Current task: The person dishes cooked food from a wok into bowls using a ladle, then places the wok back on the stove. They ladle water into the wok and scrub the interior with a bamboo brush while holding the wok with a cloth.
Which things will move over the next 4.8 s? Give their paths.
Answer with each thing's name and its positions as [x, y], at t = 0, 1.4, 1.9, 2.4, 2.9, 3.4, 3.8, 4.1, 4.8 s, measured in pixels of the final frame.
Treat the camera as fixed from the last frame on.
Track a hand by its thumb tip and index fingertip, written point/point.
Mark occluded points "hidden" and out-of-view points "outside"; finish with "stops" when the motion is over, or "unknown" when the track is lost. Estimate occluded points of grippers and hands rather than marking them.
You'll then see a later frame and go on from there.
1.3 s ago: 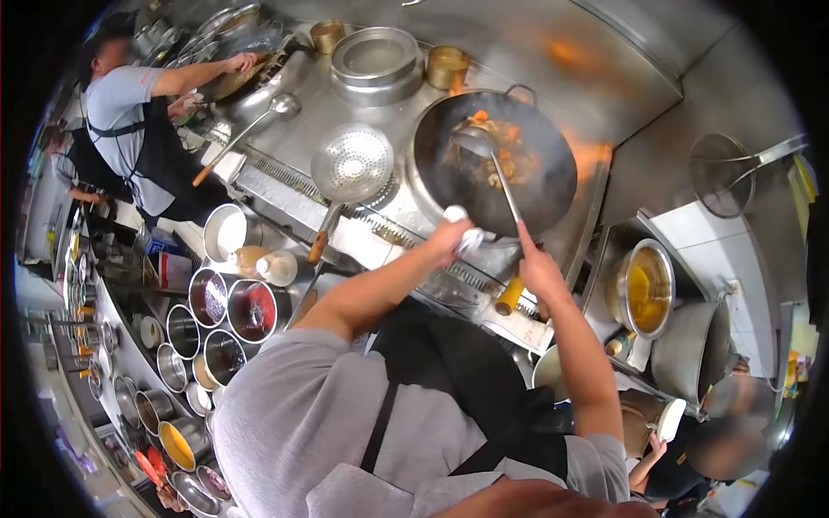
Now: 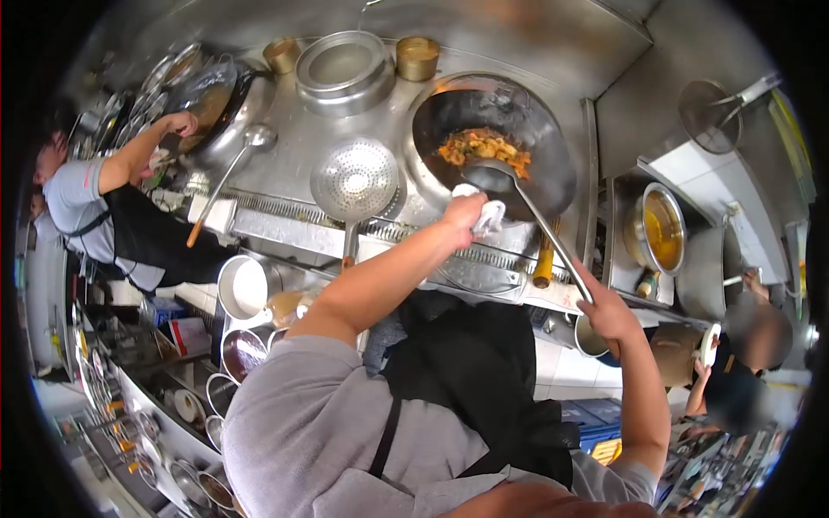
black wok: [494, 146] [513, 153] [514, 207] [577, 299] [507, 489] outside outside outside outside
long steel ladle with wooden grip: [540, 223] [553, 251] [556, 323] [504, 405] [400, 515] outside outside outside outside
white cloth: [482, 211] [468, 218] [412, 245] [488, 215] [524, 385] [494, 465] [520, 472] stops
left hand: [485, 199]/[491, 203] [474, 202]/[481, 209] [426, 237]/[427, 239] [503, 224]/[502, 231] [525, 401]/[519, 403] [490, 478]/[487, 475] [517, 493]/[509, 483] stops
right hand: [584, 312]/[579, 265] [560, 320]/[569, 291] [522, 395]/[544, 369] [410, 427]/[451, 430] [335, 455]/[351, 483] [333, 474]/[322, 498] [404, 478]/[380, 502] [384, 466]/[370, 504] [348, 479]/[342, 503]

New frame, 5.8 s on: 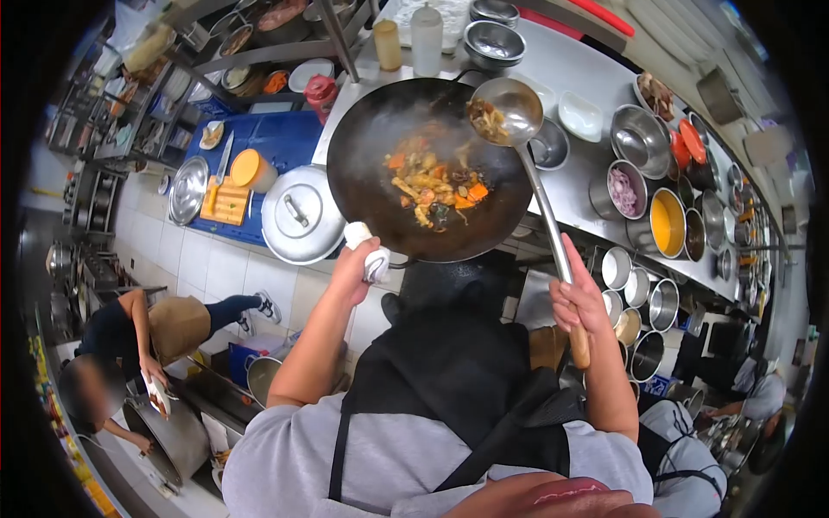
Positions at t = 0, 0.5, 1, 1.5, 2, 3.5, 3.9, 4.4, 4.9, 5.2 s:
black wok: [430, 170] [435, 170] [442, 167] [441, 166] [441, 166] [400, 177] [409, 175] [422, 174] [446, 171] [454, 170]
long steel ladle with wooden grip: [545, 211] [567, 180] [582, 157] [593, 139] [571, 174] [463, 245] [459, 250] [464, 246] [498, 250] [557, 222]
white cloth: [370, 255] [379, 261] [384, 266] [383, 268] [386, 260] [393, 244] [399, 247] [406, 250] [415, 254] [415, 262]
left hand: [375, 239]/[375, 238] [383, 245]/[384, 245] [387, 250]/[386, 248] [389, 252]/[387, 249] [387, 242]/[386, 243] [399, 232]/[396, 227] [407, 238]/[401, 232] [414, 239]/[408, 236] [422, 242]/[416, 240] [423, 249]/[417, 247]

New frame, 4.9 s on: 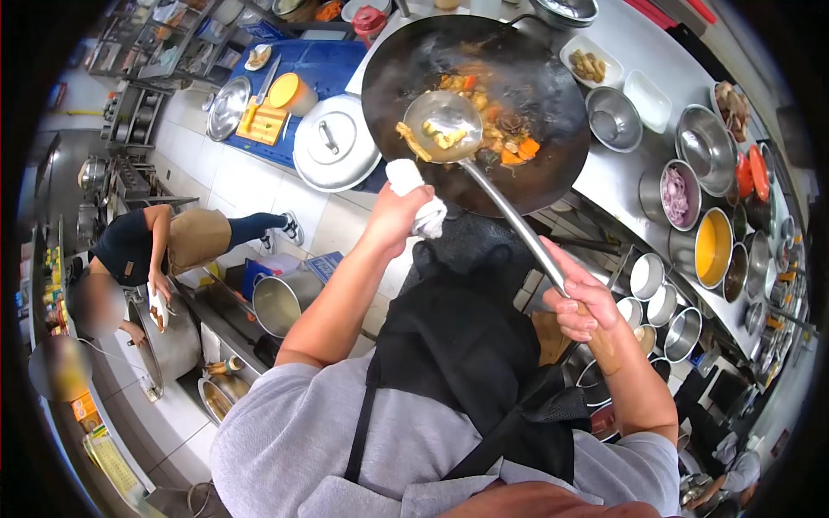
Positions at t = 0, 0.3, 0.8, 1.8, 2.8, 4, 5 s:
black wok: [474, 115] [485, 117] [485, 117] [440, 116] [451, 118] [475, 115] [470, 113]
long steel ladle with wooden grip: [513, 218] [589, 203] [678, 180] [552, 239] [500, 227] [542, 208] [677, 177]
white cloth: [421, 201] [420, 210] [416, 212] [414, 206] [441, 215] [431, 215] [416, 210]
left hand: [431, 188]/[427, 185] [431, 197]/[427, 193] [425, 200]/[425, 198] [422, 190]/[420, 186] [448, 205]/[438, 194] [444, 202]/[439, 198] [423, 199]/[424, 194]
right hand: [568, 281]/[544, 242] [640, 289]/[614, 240] [668, 226]/[688, 192] [568, 351]/[573, 291] [518, 324]/[527, 263] [582, 303]/[570, 250] [664, 238]/[684, 201]

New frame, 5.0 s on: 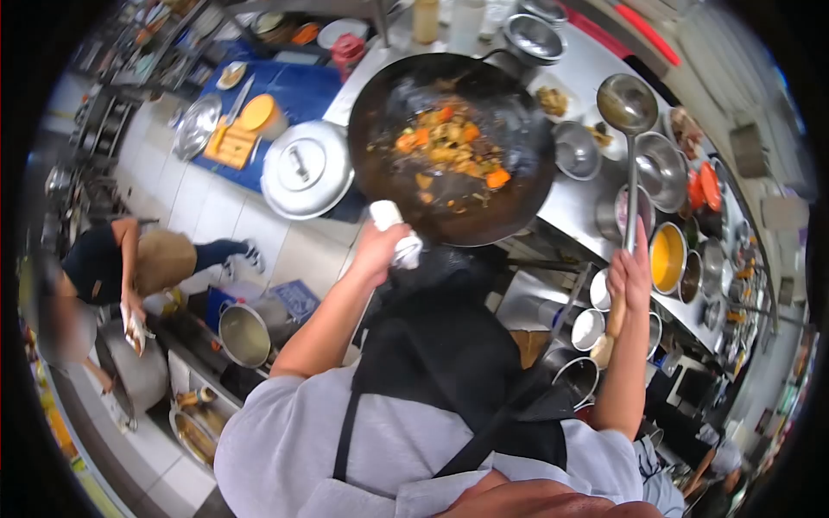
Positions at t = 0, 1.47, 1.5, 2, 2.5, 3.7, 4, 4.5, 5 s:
long steel ladle with wooden grip: [632, 201] [530, 224] [525, 225] [548, 278] [544, 207] [601, 167] [602, 159] [553, 227] [501, 237]
white cloth: [399, 238] [384, 230] [384, 230] [381, 228] [383, 230] [398, 238] [406, 242] [410, 239] [408, 230]
left hand: [406, 227]/[405, 223] [389, 223]/[387, 207] [389, 223]/[387, 207] [389, 221]/[386, 206] [388, 224]/[388, 211] [405, 230]/[408, 221] [407, 220]/[410, 224] [416, 229]/[414, 221] [413, 223]/[408, 209]
right hand: [622, 253]/[638, 221] [552, 308]/[552, 259] [549, 305]/[549, 258] [557, 368]/[566, 321] [553, 282]/[561, 235] [590, 224]/[604, 189] [593, 223]/[613, 187] [565, 316]/[572, 268] [504, 310]/[519, 263]

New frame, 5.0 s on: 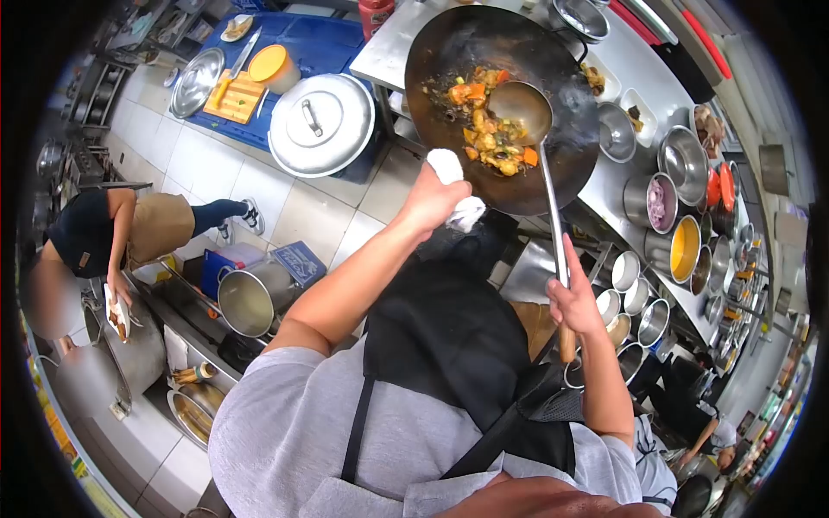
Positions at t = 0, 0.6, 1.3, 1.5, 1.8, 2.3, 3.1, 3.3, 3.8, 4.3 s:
long steel ladle with wooden grip: [553, 211] [556, 210] [638, 151] [638, 147] [644, 146] [543, 150] [526, 215] [531, 227] [570, 201] [565, 233]
white cloth: [459, 194] [449, 194] [453, 211] [453, 212] [456, 208] [444, 196] [443, 185] [450, 181] [454, 189] [459, 190]
left hand: [466, 186]/[460, 171] [458, 187]/[455, 174] [462, 202]/[459, 189] [461, 205]/[458, 192] [464, 198]/[461, 192] [453, 186]/[451, 178] [453, 175]/[452, 168] [462, 169]/[461, 164] [467, 178]/[464, 173] [472, 178]/[468, 172]
right hand: [553, 287]/[568, 239] [575, 283]/[570, 242] [628, 192]/[640, 164] [627, 191]/[644, 161] [633, 197]/[649, 165] [556, 227]/[560, 177] [533, 304]/[543, 248] [549, 324]/[554, 268] [574, 286]/[582, 235] [563, 318]/[576, 269]

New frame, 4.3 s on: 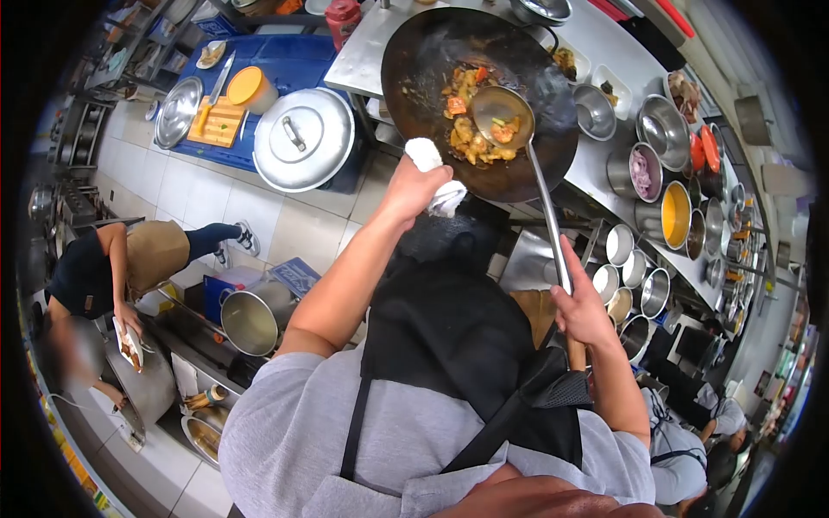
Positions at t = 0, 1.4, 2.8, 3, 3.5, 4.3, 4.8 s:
black wok: [479, 105] [497, 105] [491, 106] [489, 104] [485, 102] stops
long steel ladle with wooden grip: [548, 211] [666, 157] [592, 166] [577, 170] [492, 188] [580, 186] [571, 177]
white cloth: [439, 183] [428, 197] [451, 199] [458, 192] [462, 192] [448, 190] [438, 191]
left hand: [450, 169]/[446, 164] [438, 184]/[434, 181] [458, 187]/[454, 180] [465, 184]/[458, 168] [461, 185]/[440, 167] [451, 177]/[452, 175] [443, 179]/[440, 172]
right hand: [558, 294]/[564, 244] [658, 225]/[666, 190] [599, 232]/[603, 190] [582, 233]/[590, 188] [533, 256]/[520, 212] [600, 230]/[592, 197] [594, 220]/[586, 191]

